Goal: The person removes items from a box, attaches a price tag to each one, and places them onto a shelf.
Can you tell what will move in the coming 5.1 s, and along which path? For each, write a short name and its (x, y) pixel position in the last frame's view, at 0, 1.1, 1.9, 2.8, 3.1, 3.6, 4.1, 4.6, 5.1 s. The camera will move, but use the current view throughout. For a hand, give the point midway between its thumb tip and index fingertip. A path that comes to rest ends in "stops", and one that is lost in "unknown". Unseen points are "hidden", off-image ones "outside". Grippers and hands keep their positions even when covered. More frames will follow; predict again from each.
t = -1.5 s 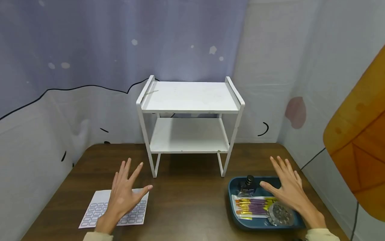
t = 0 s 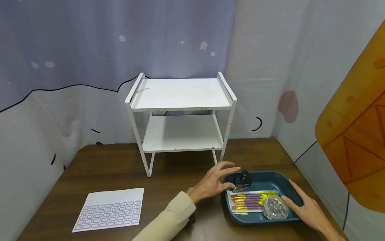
dark blue glass perfume bottle: (242, 183) (242, 183) (243, 182) (225, 178) (207, 180) (191, 188) (186, 190) stops
left hand: (235, 177) (243, 179) (244, 177) (224, 172) (206, 175) (191, 183) (184, 184) stops

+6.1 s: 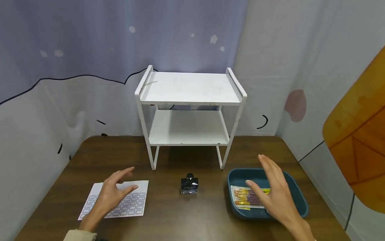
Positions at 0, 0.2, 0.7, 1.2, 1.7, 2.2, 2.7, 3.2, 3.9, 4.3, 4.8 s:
sheet of blue-bordered price labels: (115, 199) (115, 199) (115, 199) (115, 199) (117, 199) (120, 196) (114, 197) (117, 192) (140, 194) (163, 203) (173, 198)
left hand: (135, 176) (122, 178) (103, 185) (98, 191) (98, 188) (103, 181) (95, 184) (95, 186) (124, 184) (148, 185) (160, 179)
right hand: (250, 169) (220, 175) (141, 221) (131, 221) unknown

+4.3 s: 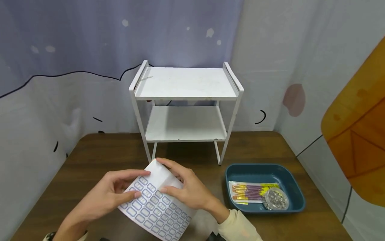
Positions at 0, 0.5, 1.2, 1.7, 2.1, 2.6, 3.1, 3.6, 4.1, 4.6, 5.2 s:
sheet of blue-bordered price labels: (158, 201) (170, 195) (176, 192) (183, 193) (188, 175) (189, 173) (188, 178) stops
left hand: (144, 182) (157, 176) (155, 167) (160, 169) (170, 171) (180, 172) (183, 173) stops
right hand: (158, 172) (173, 166) (179, 162) (182, 163) (189, 160) (183, 170) stops

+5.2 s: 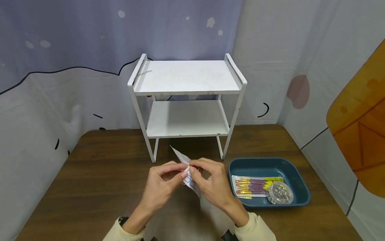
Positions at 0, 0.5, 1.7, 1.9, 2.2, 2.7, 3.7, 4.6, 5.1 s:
sheet of blue-bordered price labels: (189, 175) (190, 175) (185, 170) (181, 173) (164, 169) (132, 179) (131, 189) stops
small blue-bordered price label: hidden (188, 170) (186, 166) (186, 166) (193, 165) (200, 169) (204, 172) stops
left hand: (187, 170) (186, 170) (174, 168) (164, 167) (134, 163) (103, 178) (144, 176) (188, 172) (187, 168)
right hand: (187, 166) (188, 165) (188, 165) (189, 165) (195, 164) (202, 168) (205, 171) stops

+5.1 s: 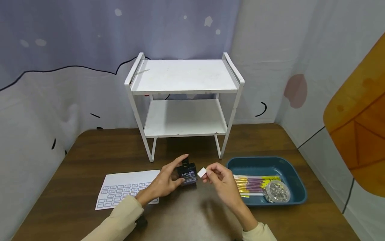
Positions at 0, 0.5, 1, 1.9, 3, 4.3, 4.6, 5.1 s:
dark blue glass perfume bottle: (187, 174) (192, 178) (194, 178) (195, 175) (194, 174) (196, 179) stops
small blue-bordered price label: (202, 173) (202, 167) (203, 166) hidden (195, 170) (196, 177) (193, 175) (193, 176)
right hand: (204, 171) (203, 167) (205, 166) (203, 166) (197, 168) (199, 167) (210, 152) (235, 113)

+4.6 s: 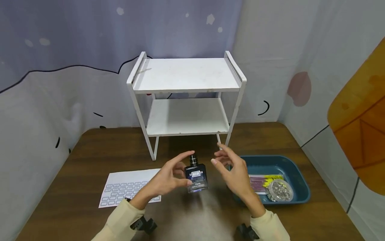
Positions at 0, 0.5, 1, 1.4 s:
dark blue glass perfume bottle: (196, 177) (196, 177) (194, 175) (189, 165)
small blue-bordered price label: (196, 173) (195, 174) (194, 173) (189, 163)
left hand: (192, 167) (191, 167) (190, 166) (184, 156)
right hand: (212, 151) (237, 112) (234, 111) (234, 111)

